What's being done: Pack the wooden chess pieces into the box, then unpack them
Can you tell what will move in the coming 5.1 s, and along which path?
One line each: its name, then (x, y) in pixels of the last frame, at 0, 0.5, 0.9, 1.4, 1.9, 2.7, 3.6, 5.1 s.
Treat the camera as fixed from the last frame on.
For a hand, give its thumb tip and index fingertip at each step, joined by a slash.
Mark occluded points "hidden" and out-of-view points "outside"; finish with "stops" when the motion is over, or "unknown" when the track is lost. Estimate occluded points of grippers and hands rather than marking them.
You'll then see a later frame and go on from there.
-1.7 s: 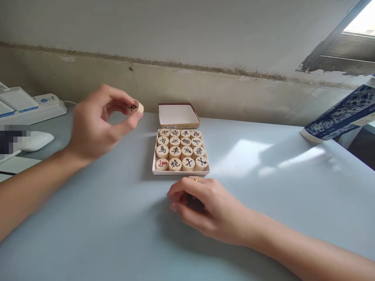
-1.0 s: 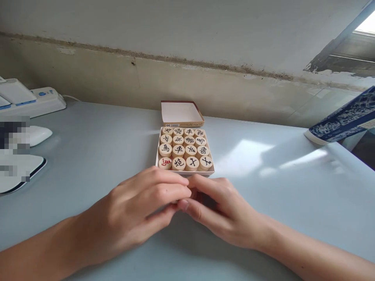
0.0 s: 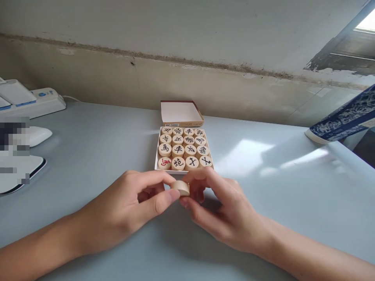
round wooden chess piece, black character: (181, 188) (179, 189) (181, 189) (178, 183) (180, 188) (180, 181) (173, 191) (163, 160)
left hand: (181, 190)/(175, 204) (183, 198)/(172, 203) (182, 196)/(172, 204) (182, 190)/(170, 204) (181, 191)/(175, 200) (174, 191)/(168, 198) (171, 192)/(174, 196) (161, 168)/(164, 170)
right hand: (188, 199)/(182, 191) (184, 206)/(188, 202) (185, 195)/(178, 191) (184, 201)/(180, 200) (185, 195)/(183, 191) (188, 194)/(182, 195) (187, 196)/(173, 197) (206, 108)/(207, 111)

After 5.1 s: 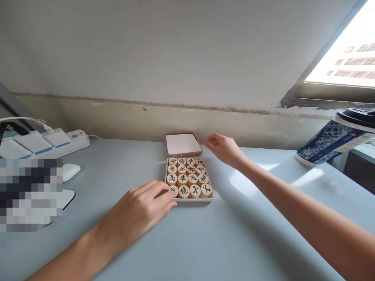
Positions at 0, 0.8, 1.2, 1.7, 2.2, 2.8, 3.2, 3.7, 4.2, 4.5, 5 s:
white box tray of chess pieces: (188, 180) (188, 180) (188, 177) (187, 173) (192, 209) hidden hidden hidden hidden hidden hidden
printed Chinese chess box lid: (183, 144) (187, 167) (189, 179) (189, 187) (195, 244) (189, 180) (182, 173) (188, 170) (201, 177) (197, 184) (197, 186)
left hand: (173, 199)/(175, 199) (158, 174)/(162, 162) (169, 189)/(172, 176) (172, 184)/(164, 167) (168, 195)/(176, 191) (171, 179)/(179, 168) (184, 193)/(183, 164) (177, 183)/(182, 176) (175, 184)/(184, 181) (180, 191)/(185, 187) (176, 188)/(182, 179)
right hand: (205, 142)/(206, 144) (216, 172)/(199, 167) (205, 177)/(201, 173) (208, 186)/(202, 176) (213, 197)/(201, 194) (202, 177)/(194, 173) (200, 185)/(192, 173) (220, 168)/(200, 170) (217, 178)/(206, 167) (212, 174)/(204, 175) (213, 175)/(204, 167)

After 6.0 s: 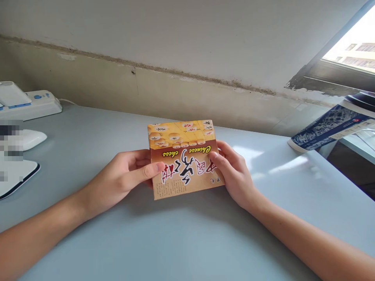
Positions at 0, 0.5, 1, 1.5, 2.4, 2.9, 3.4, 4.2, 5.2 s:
white box tray of chess pieces: hidden hidden hidden hidden (182, 168) (183, 175) hidden hidden (183, 176)
printed Chinese chess box lid: (185, 158) (177, 147) (182, 140) (168, 135) (183, 206) (185, 223) (184, 161) (179, 157) (184, 214)
left hand: (167, 162)/(174, 162) (167, 156)/(171, 141) (169, 163)/(180, 147) (159, 148)/(166, 142) (152, 168)/(161, 166) (149, 173)/(163, 172) (152, 144)/(171, 152) (165, 167)/(174, 163) (152, 161)/(162, 155)
right hand: (207, 151)/(201, 145) (202, 157)/(212, 140) (198, 163)/(184, 149) (215, 143)/(190, 147) (205, 165)/(201, 158) (210, 167)/(207, 161) (206, 144)/(199, 139) (202, 151)/(192, 142) (203, 170)/(208, 165)

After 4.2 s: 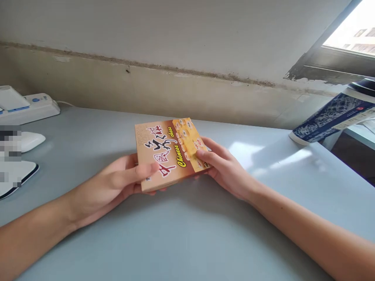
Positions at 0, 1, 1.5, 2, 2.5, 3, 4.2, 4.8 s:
white box tray of chess pieces: hidden (178, 173) hidden hidden hidden hidden (178, 160) (178, 160)
printed Chinese chess box lid: (173, 153) (176, 209) (192, 125) (163, 137) (165, 182) (178, 155) (176, 121) (175, 123)
left hand: (158, 163)/(168, 159) (144, 158)/(154, 151) (153, 157)/(153, 141) (133, 132)/(151, 133) (141, 135)/(159, 146) (161, 160)/(166, 143) (164, 127)/(162, 126) (145, 130)/(150, 132)
right hand: (195, 147)/(186, 138) (197, 165)/(200, 160) (191, 160)/(195, 146) (231, 137)/(199, 129) (188, 161)/(181, 157) (189, 148)/(191, 163) (192, 132)/(190, 126) (202, 134)/(190, 129)

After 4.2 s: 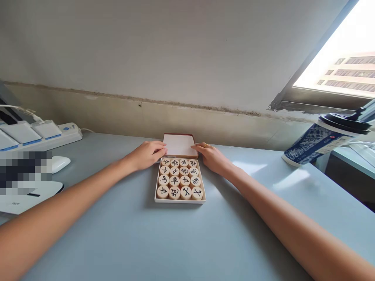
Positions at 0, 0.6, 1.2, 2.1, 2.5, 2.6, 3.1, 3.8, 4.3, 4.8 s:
round wooden chess piece, black character: (193, 163) (193, 163) (193, 163) (193, 164) (195, 166) (196, 166) (194, 166) (206, 161) hidden hidden
left hand: (169, 151)/(167, 150) (154, 156)/(157, 157) (153, 169)/(163, 166) (156, 174)/(162, 168) (157, 175)/(163, 170) (157, 175)/(163, 170) (156, 174)/(162, 170) (157, 174)/(160, 174) stops
right hand: (193, 155)/(190, 149) (200, 158)/(191, 153) (209, 170)/(190, 164) (196, 167)/(189, 164) (205, 166)/(189, 166) (206, 167)/(190, 166) (201, 168)/(189, 166) (205, 160)/(203, 160) (209, 164)/(192, 155) (204, 166)/(194, 160)

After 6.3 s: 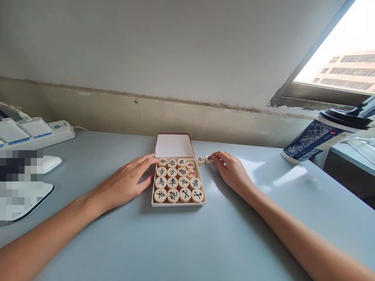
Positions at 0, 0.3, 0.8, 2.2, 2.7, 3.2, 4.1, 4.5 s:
round wooden chess piece, black character: (195, 183) (195, 183) (195, 183) (214, 158) (210, 163) (202, 166) stops
right hand: (214, 156)/(210, 161) (215, 158)/(208, 159) (204, 172)/(198, 170) (214, 154)/(212, 158) (215, 163)/(212, 163) (205, 164)/(201, 159) (206, 165)/(202, 159) (205, 168)/(203, 160)

